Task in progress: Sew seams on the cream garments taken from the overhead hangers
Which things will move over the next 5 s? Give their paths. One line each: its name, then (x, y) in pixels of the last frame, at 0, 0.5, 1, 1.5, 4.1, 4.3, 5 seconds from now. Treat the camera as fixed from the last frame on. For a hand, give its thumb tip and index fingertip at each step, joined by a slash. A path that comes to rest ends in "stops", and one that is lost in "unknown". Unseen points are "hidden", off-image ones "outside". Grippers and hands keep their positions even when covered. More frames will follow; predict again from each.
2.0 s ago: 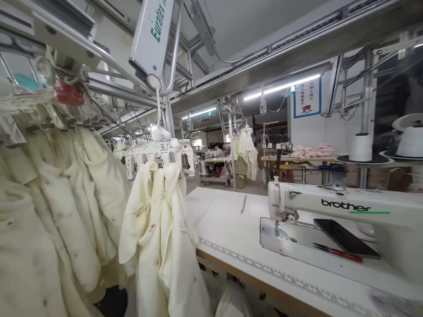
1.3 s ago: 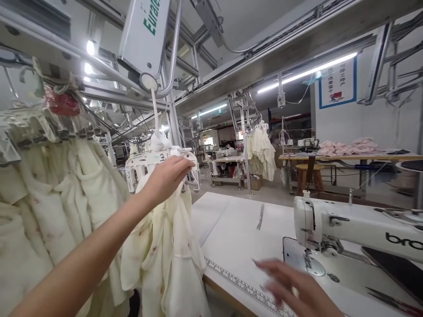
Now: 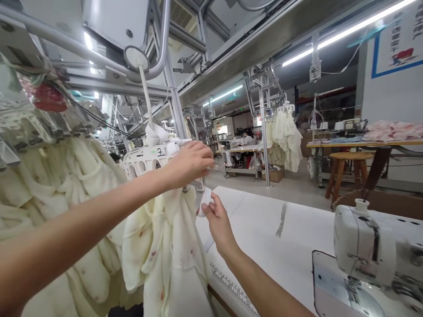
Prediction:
white label strip: (206, 199) (189, 197) (195, 185) (189, 193) hidden hidden hidden
cream garment with pink print: (185, 260) (185, 260) (185, 260) (185, 260) outside outside outside
left hand: (211, 169)/(209, 169) (190, 197)/(193, 208) (190, 185)/(194, 187) (187, 208)/(184, 190) (246, 286)/(239, 267) outside/(335, 293) outside
right hand: (204, 202)/(205, 191) (192, 208)/(191, 207) (197, 173)/(196, 167) (195, 178)/(195, 169) outside outside outside

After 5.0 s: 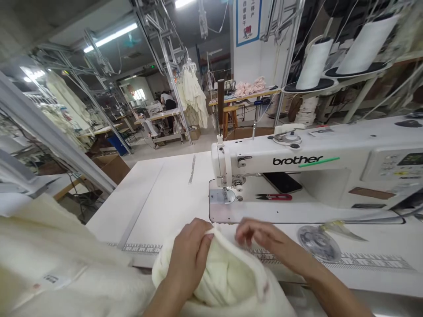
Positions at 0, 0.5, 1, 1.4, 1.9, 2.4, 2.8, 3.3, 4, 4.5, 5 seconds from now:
cream garment with pink print: (228, 280) (238, 286) (241, 284) (228, 277) (226, 255) (229, 250) (232, 252) (230, 248) (230, 257) stops
left hand: (211, 233)/(216, 235) (232, 242)/(236, 246) (227, 243)/(234, 246) (215, 232)/(220, 228) (224, 204)/(224, 205) (221, 196)/(222, 199) (221, 194)/(222, 195) (219, 194)/(222, 196) (220, 192)/(221, 194) (221, 191)/(221, 192) (220, 191)/(221, 190)
right hand: (244, 231)/(235, 239) (242, 236)/(244, 242) (232, 246)/(230, 242) (232, 241)/(231, 239) (232, 205)/(232, 209) (232, 196)/(233, 198) (235, 197)/(235, 199) (234, 196)/(233, 198) (233, 193)/(231, 196) (233, 194)/(233, 197) (234, 192)/(234, 198)

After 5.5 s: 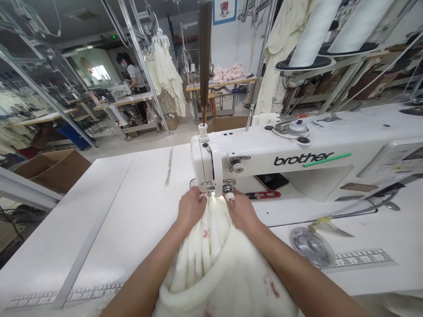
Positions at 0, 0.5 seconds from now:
cream garment with pink print: (221, 269) (213, 245)

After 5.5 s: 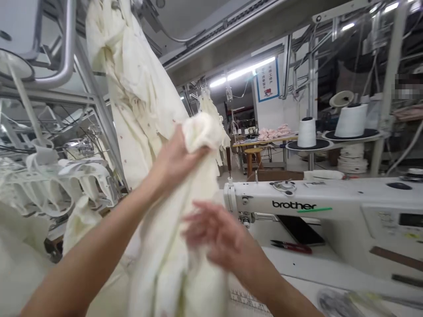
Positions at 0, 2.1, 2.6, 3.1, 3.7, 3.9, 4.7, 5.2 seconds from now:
cream garment with pink print: (182, 225) hidden hidden (237, 280) (232, 286) (234, 280) (235, 297) (241, 287)

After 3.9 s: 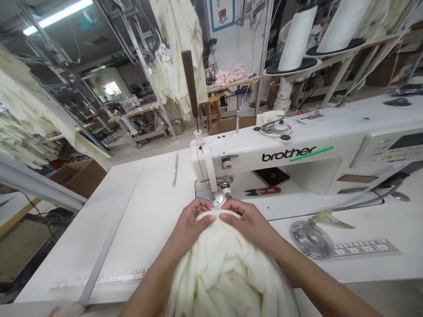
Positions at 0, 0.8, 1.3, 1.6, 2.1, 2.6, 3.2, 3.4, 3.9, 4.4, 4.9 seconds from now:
cream garment with pink print: (225, 273) (220, 264) (225, 252) (220, 237) (219, 245) (220, 253) (219, 250) (220, 252) (220, 250) (221, 244) (222, 230)
left hand: (215, 215)/(213, 209) (210, 199)/(211, 200) (208, 196)/(210, 200) (206, 198)/(208, 198) (206, 196)/(209, 197) (206, 193)/(208, 194) (207, 194)/(208, 190) (206, 193)/(207, 190) (206, 193)/(207, 193) (207, 194)/(208, 193) (209, 194)/(210, 194)
right hand: (222, 214)/(223, 218) (224, 197)/(222, 198) (223, 195)/(223, 200) (226, 198)/(225, 200) (225, 196)/(223, 200) (226, 194)/(225, 196) (223, 191)/(224, 193) (221, 190)/(223, 195) (219, 192)/(222, 194) (225, 189)/(223, 189) (222, 192)/(223, 192)

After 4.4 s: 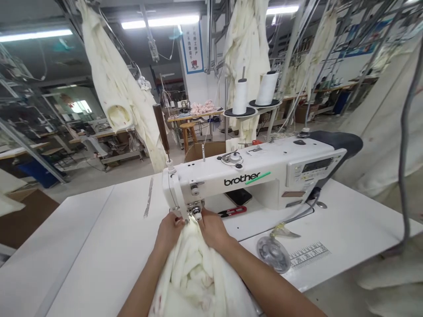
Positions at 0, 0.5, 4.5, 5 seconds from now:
cream garment with pink print: (195, 277) (197, 259) hidden hidden
right hand: (198, 212)/(197, 213) (195, 216)/(196, 216) (165, 311)/(154, 292) (205, 298)/(197, 303)

